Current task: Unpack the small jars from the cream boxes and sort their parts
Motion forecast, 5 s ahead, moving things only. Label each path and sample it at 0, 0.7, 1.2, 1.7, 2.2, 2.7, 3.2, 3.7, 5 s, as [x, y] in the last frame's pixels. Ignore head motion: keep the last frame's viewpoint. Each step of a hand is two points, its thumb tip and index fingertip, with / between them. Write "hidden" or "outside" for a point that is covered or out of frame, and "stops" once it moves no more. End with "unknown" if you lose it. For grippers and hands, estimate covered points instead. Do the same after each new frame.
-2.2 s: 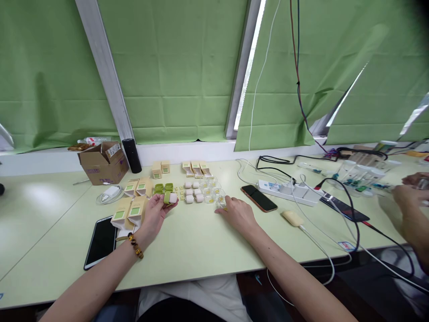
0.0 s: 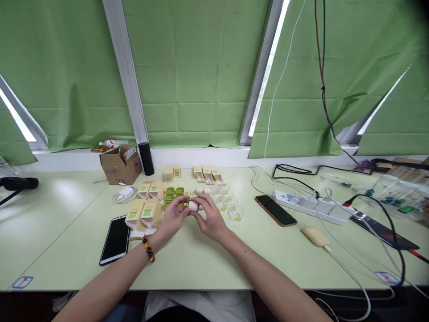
pale pink jar insert: [193, 206] [190, 206] [191, 207] [185, 206] [186, 208] [189, 209] [190, 210] [190, 208] [170, 193]
left hand: [190, 207]/[189, 199] [187, 207]/[189, 199] [188, 207]/[189, 200] [186, 206]/[190, 202] [188, 211]/[187, 197] [187, 213]/[193, 203] [188, 214]/[195, 204] [186, 212]/[193, 201] [169, 192]/[171, 191]
right hand: [193, 212]/[190, 199] [192, 211]/[187, 201] [192, 212]/[191, 198] [190, 213]/[191, 199] [194, 207]/[192, 198] [193, 205]/[189, 201] [192, 210]/[186, 201] [193, 207]/[187, 198] [196, 203]/[194, 197]

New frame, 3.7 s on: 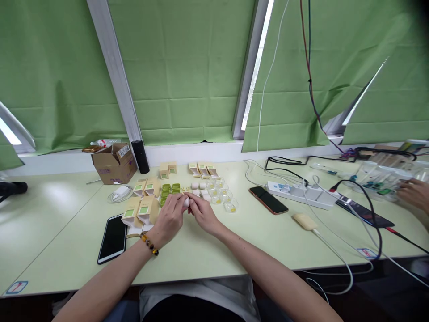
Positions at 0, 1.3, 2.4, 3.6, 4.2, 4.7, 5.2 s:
green square jar base: hidden [191, 198] [191, 198] [216, 179] [202, 186] [188, 200] [187, 198]
pale pink jar insert: [186, 202] [166, 188] [175, 199] hidden [207, 207] hidden hidden
left hand: [183, 206]/[189, 196] [165, 188]/[167, 187] [174, 202]/[176, 195] [210, 208]/[209, 207] [195, 202]/[198, 200] [187, 206]/[186, 193] [186, 204]/[184, 194]
right hand: [190, 201]/[183, 193] [192, 197]/[190, 192] [191, 198]/[190, 193] [217, 179]/[216, 174] [203, 194]/[206, 181] [192, 206]/[192, 193] [191, 205]/[191, 192]

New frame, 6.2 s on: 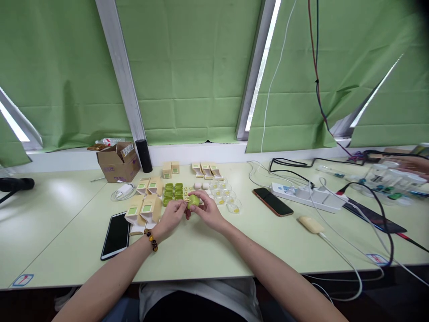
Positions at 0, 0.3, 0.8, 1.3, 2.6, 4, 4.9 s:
green square jar base: [194, 201] [195, 198] [194, 198] [193, 200] [191, 199] [192, 201] [181, 191]
small yellow ring: [188, 204] [188, 198] [190, 199] hidden [191, 199] [195, 200] [198, 199]
left hand: [189, 200]/[188, 217] [186, 201]/[187, 194] [186, 201]/[190, 199] [187, 202]/[191, 202] [189, 204]/[189, 190] [188, 204]/[192, 194] [182, 196]/[179, 185]
right hand: [190, 206]/[188, 196] [192, 202]/[190, 191] [192, 201]/[190, 194] [189, 204]/[188, 195] [196, 205]/[193, 192] [198, 201]/[194, 203] [203, 198]/[199, 200]

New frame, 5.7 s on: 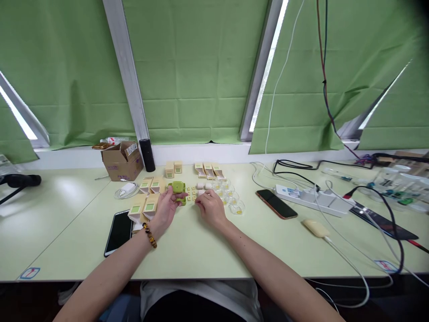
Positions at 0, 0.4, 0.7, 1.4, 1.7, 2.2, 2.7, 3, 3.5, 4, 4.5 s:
green square jar base: [178, 188] [179, 188] [183, 192] [182, 212] stops
left hand: [173, 185]/[177, 189] [177, 186]/[178, 192] [186, 198]/[183, 201] [177, 216]/[175, 219] [176, 215]/[176, 218] [176, 215]/[176, 218] [180, 208]/[179, 208] [169, 185]/[167, 187] [160, 177]/[158, 176] [160, 176]/[158, 175] [164, 170]/[164, 164]
right hand: [199, 201]/[196, 203] [198, 204]/[196, 206] [197, 204]/[196, 205] [200, 204]/[197, 207] [201, 206]/[197, 210] [202, 208]/[196, 211] [203, 199]/[200, 201] [196, 208]/[198, 213] [188, 226]/[187, 229] [188, 224]/[187, 226] [187, 226]/[190, 230]

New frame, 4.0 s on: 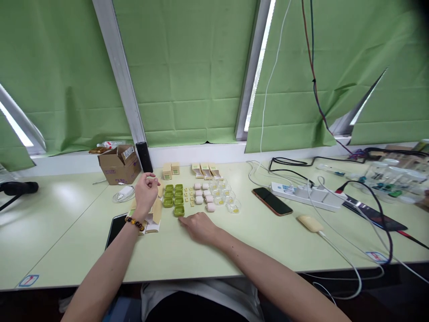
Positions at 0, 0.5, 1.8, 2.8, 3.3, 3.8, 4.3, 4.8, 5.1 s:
cream box with green label: [167, 173] [167, 173] [166, 171] [194, 195] [194, 193] [195, 193] [187, 195] [188, 198] [189, 199]
left hand: [157, 179]/[155, 177] [161, 172]/[161, 166] [174, 176]/[172, 173] unknown
right hand: [186, 224]/[186, 227] [185, 227]/[188, 231] [185, 228]/[184, 229] [190, 206]/[201, 188] [197, 200]/[206, 185] [197, 201]/[202, 188] [197, 201]/[192, 192] [196, 204]/[194, 190] [191, 208]/[195, 191]

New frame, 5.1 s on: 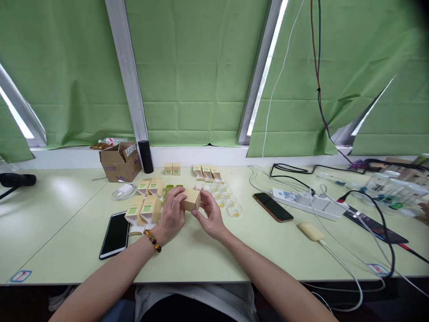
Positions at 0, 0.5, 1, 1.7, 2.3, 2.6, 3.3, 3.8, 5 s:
cream box with green label: [190, 199] [192, 199] [192, 199] [194, 196] [190, 198] [188, 195] [191, 200] [183, 199] [177, 185]
green jar with clear cover: hidden hidden hidden hidden [191, 197] [188, 194] [198, 196] [198, 194] [194, 217]
left hand: [182, 205]/[188, 197] [185, 205]/[192, 195] [186, 206]/[193, 195] [186, 204]/[190, 196] [185, 204]/[189, 186] [182, 202]/[184, 183] [185, 206]/[197, 193] [178, 200]/[190, 186] [176, 190]/[168, 176]
right hand: [192, 210]/[197, 192] [196, 204]/[200, 189] [198, 204]/[201, 189] [216, 190]/[217, 184] [212, 200]/[198, 201] [210, 201]/[196, 207] [199, 199]/[198, 199] [204, 192]/[205, 197] [197, 205]/[197, 204]

